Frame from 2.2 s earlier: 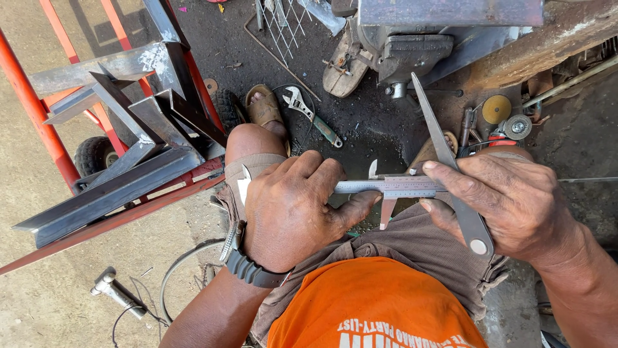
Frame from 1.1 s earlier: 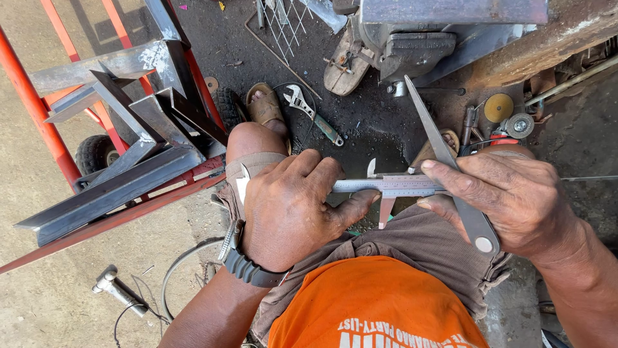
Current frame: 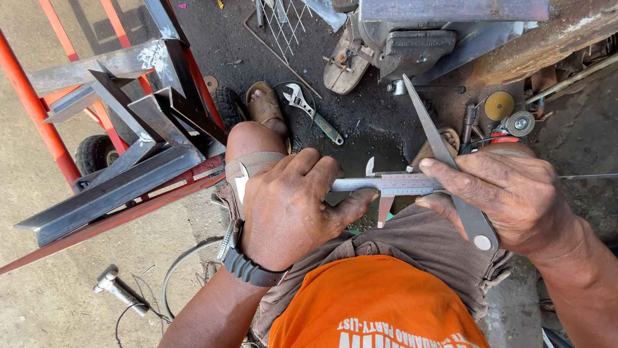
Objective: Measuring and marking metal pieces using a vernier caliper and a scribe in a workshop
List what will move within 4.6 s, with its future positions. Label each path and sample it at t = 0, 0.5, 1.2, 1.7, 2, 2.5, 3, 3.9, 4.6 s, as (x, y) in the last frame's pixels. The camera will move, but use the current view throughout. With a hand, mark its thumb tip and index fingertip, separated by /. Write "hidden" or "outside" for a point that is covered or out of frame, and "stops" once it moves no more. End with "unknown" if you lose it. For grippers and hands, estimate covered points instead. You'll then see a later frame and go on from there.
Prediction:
steel vernier caliper: (370, 184) (370, 183) (400, 201) (401, 193) (400, 190) (307, 135) (272, 44) outside (360, 4)
pointed flat steel scribe: (450, 171) (450, 170) (434, 180) (437, 175) (436, 172) (386, 150) (416, 164) (535, 173) outside
left hand: (373, 192)/(330, 187) (374, 189)/(330, 186) (399, 194)/(382, 186) (401, 186)/(397, 177) (399, 183)/(390, 176) (343, 195)/(334, 167) (275, 93)/(281, 97) outside/(285, 3) (357, 2)/(289, 10)
right hand: (424, 196)/(430, 162) (422, 194)/(430, 161) (413, 205)/(416, 182) (409, 201)/(420, 175) (408, 198)/(420, 172) (358, 172)/(375, 142) (418, 186)/(408, 150) (531, 179)/(527, 161) outside

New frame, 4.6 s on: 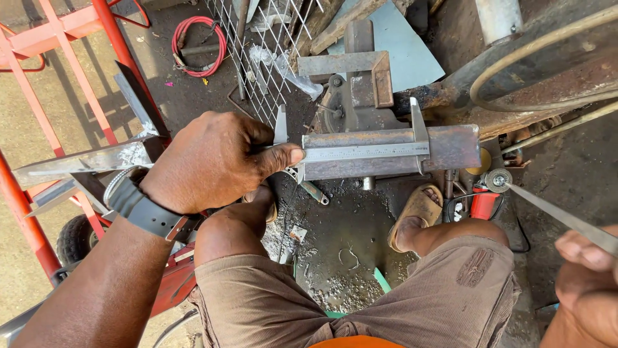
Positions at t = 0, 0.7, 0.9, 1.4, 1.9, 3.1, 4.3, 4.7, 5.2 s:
pointed flat steel scribe: (584, 229) (552, 206) (553, 201) (539, 212) (523, 244) (501, 254) (564, 193) (558, 181) (546, 201)
left hand: (302, 154)/(238, 165) (301, 155)/(244, 171) (302, 155)/(242, 171) (303, 154)/(241, 168) (303, 155)/(241, 169) (302, 159)/(242, 166) (300, 163)/(242, 164) (296, 170)/(246, 164) (301, 161)/(244, 170)
right hand: (597, 281)/(585, 253) (525, 189)/(521, 170) (512, 171)/(499, 154) (491, 175)/(478, 165) (482, 192)/(472, 178) (468, 208)/(470, 193) (522, 167)/(506, 165) (495, 160)/(489, 154) (478, 165)/(470, 153)

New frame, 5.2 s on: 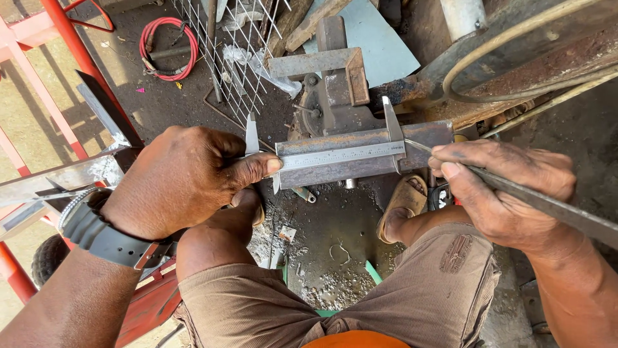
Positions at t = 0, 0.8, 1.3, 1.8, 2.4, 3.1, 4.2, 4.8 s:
steel vernier caliper: (284, 162) (285, 165) (284, 162) (283, 164) (217, 184) (274, 163) (279, 163) (183, 180)
pointed flat steel scribe: (517, 192) (507, 203) (538, 231) (507, 217) (525, 284) (534, 248) (526, 250) (526, 267)
left hand: (274, 167)/(215, 180) (278, 163)/(210, 179) (274, 166)/(209, 178) (277, 163)/(210, 183) (215, 188)/(165, 223) (266, 164)/(198, 189) (275, 165)/(205, 184) (182, 182)/(126, 221)
right hand: (450, 160)/(442, 149) (442, 168)/(441, 153) (459, 201)/(453, 182) (435, 166)/(430, 161) (458, 259)/(448, 250) (481, 208)/(478, 195) (431, 206)/(426, 200) (472, 238)/(464, 230)

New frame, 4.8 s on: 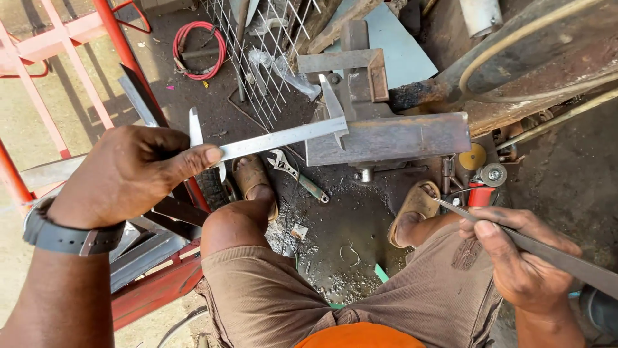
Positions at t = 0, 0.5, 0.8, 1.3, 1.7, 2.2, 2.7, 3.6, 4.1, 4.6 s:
steel vernier caliper: (222, 153) (210, 176) (244, 238) (298, 232) (293, 226) (307, 238) (323, 315) (353, 294) (399, 264) (410, 291)
pointed flat steel scribe: (536, 248) (426, 274) (402, 277) (387, 264) (353, 239) (377, 258) (409, 332) (420, 333) (444, 299) (447, 320)
left hand: (222, 154)/(172, 184) (205, 211)/(210, 209) (278, 259)/(271, 245) (325, 242)/(325, 231) (315, 238)/(307, 226) (304, 240)/(307, 229) (319, 327)/(323, 316) (335, 295)/(340, 276) (271, 285)/(275, 250) (323, 289)/(327, 285)
right hand: (484, 221)/(477, 214) (391, 259)/(379, 242) (369, 269)/(354, 252) (342, 253)/(334, 234) (319, 234)/(313, 229) (340, 246)/(339, 237) (361, 314)/(358, 300) (381, 313)/(380, 284) (417, 290)/(425, 263) (421, 307)/(424, 273)

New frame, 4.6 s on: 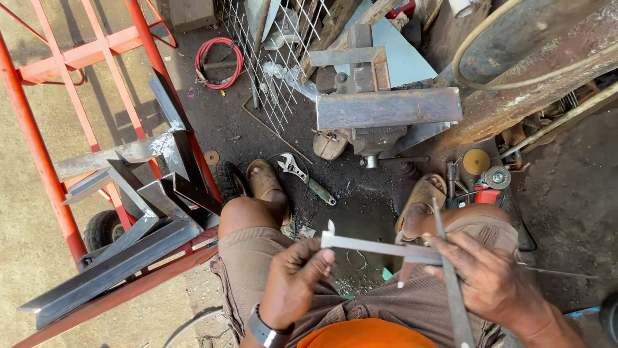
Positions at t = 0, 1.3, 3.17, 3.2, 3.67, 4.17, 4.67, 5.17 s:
steel vernier caliper: (415, 254) (371, 216) (460, 251) (458, 246) (398, 218) (454, 234) (519, 192) (510, 154)
pointed flat steel scribe: (452, 280) (388, 261) hidden hidden hidden hidden (303, 196) (321, 195)
left hand: (333, 254)/(337, 253) (365, 246)/(367, 216) (439, 260)/(441, 261) (434, 254)/(436, 253) (390, 226)/(398, 216) (426, 249)/(426, 225) (297, 169)/(307, 163) (303, 163)/(310, 161)
right hand: (427, 273)/(428, 237) (368, 241)/(387, 213) (441, 265)/(439, 253) (436, 270)/(435, 259) (396, 251)/(394, 231) (427, 246)/(425, 224) (507, 196)/(500, 181) (499, 172)/(501, 165)

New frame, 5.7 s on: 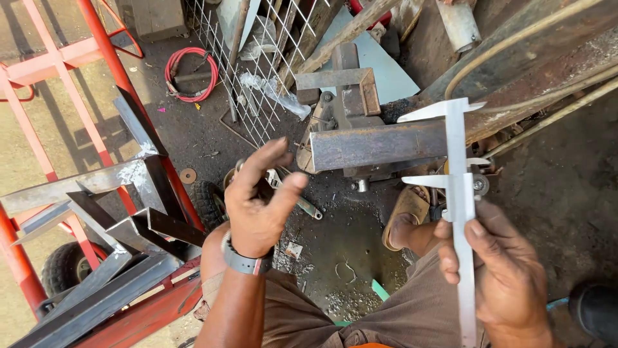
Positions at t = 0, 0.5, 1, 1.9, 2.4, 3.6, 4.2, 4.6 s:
steel vernier caliper: (462, 213) (395, 210) (384, 211) (386, 213) (384, 213) (426, 242) (424, 249) (421, 258)
pointed flat steel scribe: (241, 170) (277, 129) (279, 127) (282, 127) (282, 126) (242, 179) hidden hidden
left hand: (301, 179)/(283, 146) (348, 195)/(333, 114) (346, 188)/(335, 127) (345, 189)/(339, 127) (342, 187)/(335, 128) (292, 187)/(298, 165) (335, 265)/(337, 246) (332, 273)/(333, 260)
right hand: (474, 228)/(455, 203) (407, 221)/(388, 201) (399, 221)/(359, 211) (397, 222)/(363, 209) (395, 222)/(361, 209) (440, 253)/(403, 243) (439, 261)/(435, 240) (436, 271)/(431, 239)

